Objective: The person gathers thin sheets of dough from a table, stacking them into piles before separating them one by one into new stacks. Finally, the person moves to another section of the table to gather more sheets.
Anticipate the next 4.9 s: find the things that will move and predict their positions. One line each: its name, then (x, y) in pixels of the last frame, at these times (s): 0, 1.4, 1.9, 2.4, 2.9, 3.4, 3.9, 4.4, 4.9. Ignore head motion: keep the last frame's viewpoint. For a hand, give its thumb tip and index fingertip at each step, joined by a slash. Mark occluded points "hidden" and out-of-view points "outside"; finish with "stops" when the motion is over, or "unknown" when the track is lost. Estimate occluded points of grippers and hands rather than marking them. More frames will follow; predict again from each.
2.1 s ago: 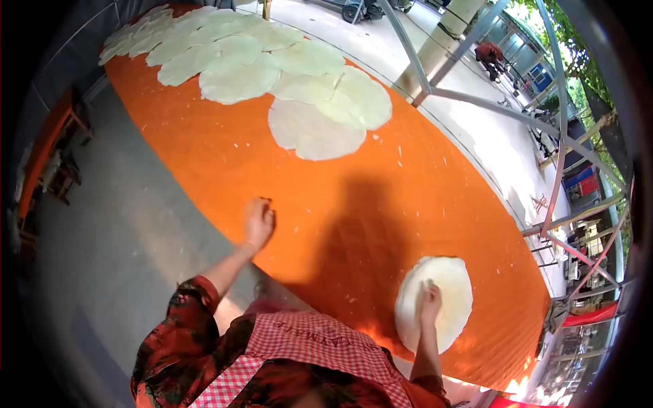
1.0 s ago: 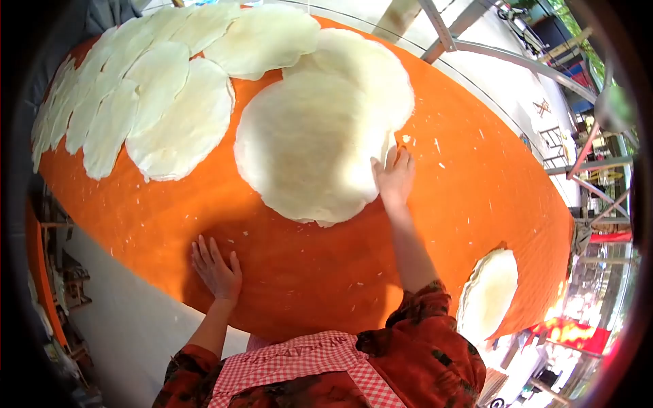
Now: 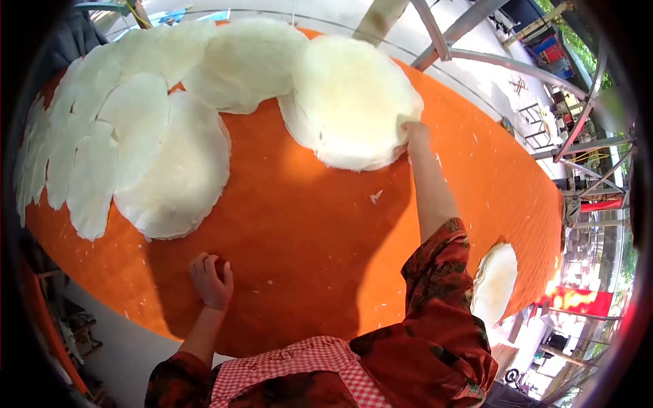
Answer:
stack of round dough sheets: (352, 102) (392, 279) (392, 279) (392, 279) (391, 283) (393, 286) (389, 282) (387, 279) (375, 282)
thin bundle of pale dough sheets: (245, 63) (259, 62) (290, 236) (284, 231) hidden hidden hidden hidden hidden
small pile of round dough sheets: (175, 168) (178, 171) (187, 171) (218, 243) hidden hidden hidden hidden hidden
left hand: (227, 265)/(217, 259) (156, 227)/(156, 211) (160, 256)/(158, 242) (221, 361)/(218, 354) (344, 355)/(345, 346) (355, 329)/(350, 314) (344, 325)/(341, 314) (358, 324)/(357, 316) (351, 317)/(351, 309)
right hand: (404, 125)/(406, 125) (258, 83)/(267, 83) (259, 282)/(268, 275) (291, 296)/(300, 278) (410, 336)/(407, 330) (381, 359)/(393, 343) (351, 335)/(359, 320) (366, 324)/(364, 319) (470, 271)/(466, 271)

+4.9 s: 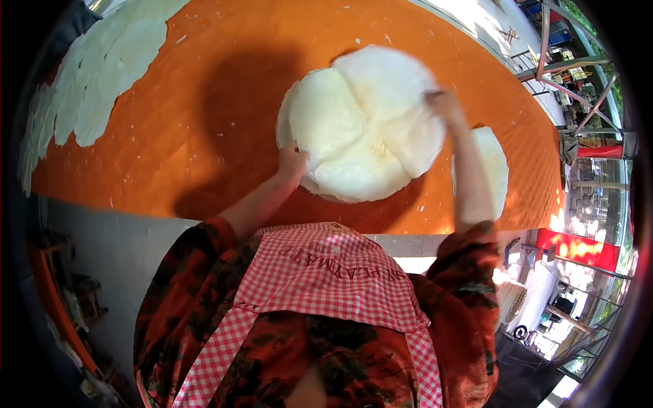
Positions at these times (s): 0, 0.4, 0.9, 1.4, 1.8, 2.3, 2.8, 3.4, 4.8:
stack of round dough sheets: (342, 143) (349, 132) (349, 128) (337, 134) (347, 131) (347, 130) (347, 128) (346, 133) (345, 127)
batch of white dough sheets: (393, 102) (431, 44) (400, 59) (367, 77) hidden hidden hidden (427, 87) hidden
left hand: (308, 152)/(309, 147) (309, 145)/(311, 145) (312, 141)/(317, 143) (297, 141)/(294, 134) (301, 142)/(301, 141) (301, 137)/(304, 135) (312, 143)/(307, 132) stops
right hand: (423, 97)/(422, 101) (453, 78)/(449, 73) (325, 151)/(326, 137) (383, 116)/(377, 103) (339, 149)/(333, 140) (324, 148)/(326, 140) (315, 149)/(324, 133) (469, 71)/(476, 74) (344, 164)/(340, 152)

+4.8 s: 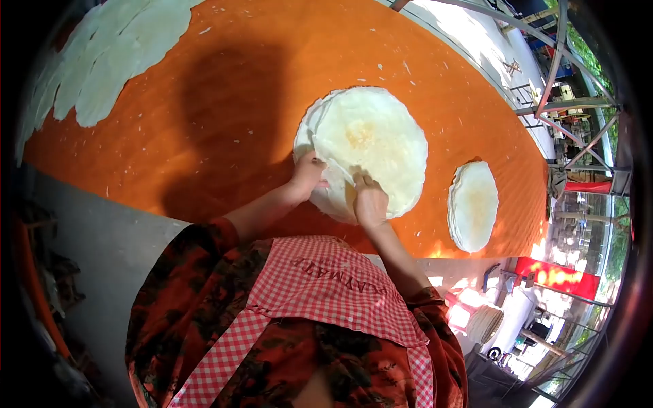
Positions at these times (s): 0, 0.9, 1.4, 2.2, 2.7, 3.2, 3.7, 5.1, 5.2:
batch of white dough sheets: hidden hidden hidden (373, 146) (358, 146) (364, 150) (418, 156) (479, 210) (475, 210)
left hand: (326, 163)/(326, 157) (314, 150)/(324, 155) (321, 157)/(326, 157) (329, 152)/(335, 151) (310, 148)/(313, 141) (311, 144)/(300, 139) (387, 145)/(384, 130) (468, 222)/(470, 208) (456, 222)/(457, 211)
right hand: (360, 189)/(357, 177) (344, 190)/(353, 171) (344, 184)/(349, 167) (370, 154)/(373, 146) (420, 170)/(418, 162) (404, 166)/(412, 170) (468, 182)/(474, 173) (486, 225)/(493, 220) (501, 226)/(505, 221)

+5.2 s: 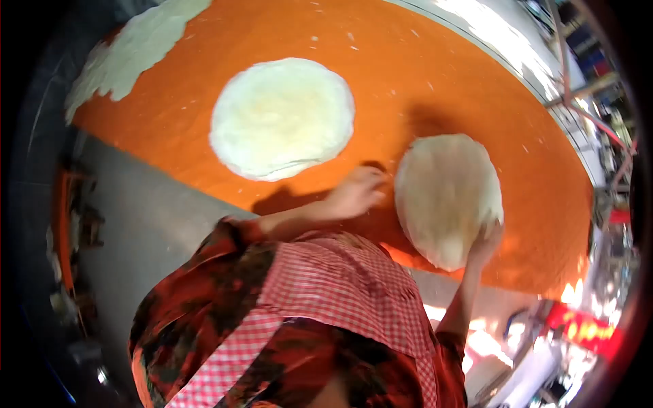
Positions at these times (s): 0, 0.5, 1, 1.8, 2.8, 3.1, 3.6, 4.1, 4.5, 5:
stack of round dough sheets: (283, 118) (283, 118) (283, 118) (283, 118) (283, 118) (283, 118) (283, 118) (283, 118) (277, 117) (266, 121)
batch of white dough sheets: (448, 200) (438, 190) (441, 191) (444, 197) (443, 196) (442, 197) (449, 199) (451, 198) (381, 173) (381, 173)
left hand: (375, 193)/(377, 178) (211, 176)/(215, 172) (222, 173)/(227, 171) (243, 191)/(246, 189) (245, 194)/(247, 191) (245, 195)/(247, 193) (250, 201)/(252, 198) (232, 183)/(233, 183) (220, 139)/(228, 139) (215, 145)/(215, 140)
right hand: (486, 227)/(497, 221) (405, 234)/(427, 221) (440, 233)/(446, 222) (435, 236)/(440, 223) (430, 229)/(434, 212) (422, 238)/(425, 220) (490, 247)/(483, 241) (485, 223)/(491, 226) (229, 158)/(238, 136) (243, 80)/(238, 69)

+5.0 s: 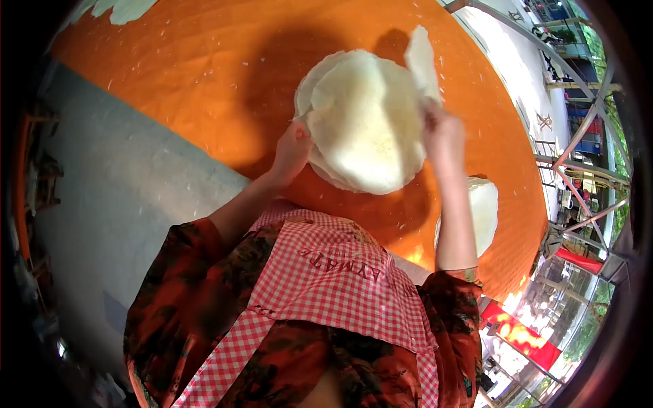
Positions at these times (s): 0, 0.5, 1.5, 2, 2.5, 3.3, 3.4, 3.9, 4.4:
stack of round dough sheets: (359, 122) (367, 119) (363, 120) (364, 120) (365, 120) (365, 120) (364, 119) (410, 98) (350, 116)
left hand: (310, 140)/(307, 130) (318, 130)/(317, 125) (299, 138)/(292, 129) (304, 136)/(309, 131) (308, 131)/(315, 131) (304, 136)/(299, 126) (306, 138)/(309, 132) (297, 128)/(301, 124) (301, 135)/(306, 132)
right hand: (428, 117)/(423, 98) (333, 140)/(342, 118) (316, 156)/(326, 134) (314, 150)/(332, 129) (321, 151)/(334, 129) (329, 148)/(332, 139) (323, 148)/(327, 138) (470, 87)/(462, 66) (414, 153)/(408, 152)

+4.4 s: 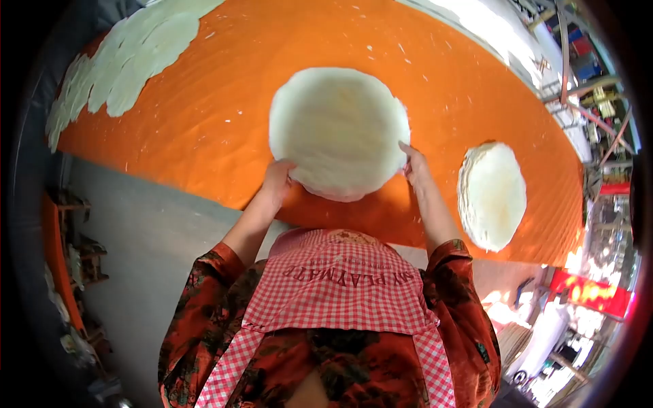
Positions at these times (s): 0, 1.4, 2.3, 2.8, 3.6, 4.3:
stack of round dough sheets: (339, 133) (346, 134) (354, 146) (405, 158) (488, 195) (490, 183)
left hand: (292, 165)/(296, 161) (297, 167)/(304, 160) (291, 118)/(298, 120) (367, 138)/(365, 123) (477, 186)/(471, 176) (449, 195)/(446, 178)
right hand: (400, 143)/(396, 145) (384, 171)/(386, 168) (397, 185)/(400, 177) (471, 196)/(479, 179) (517, 228)/(516, 225) (520, 223)/(534, 214)

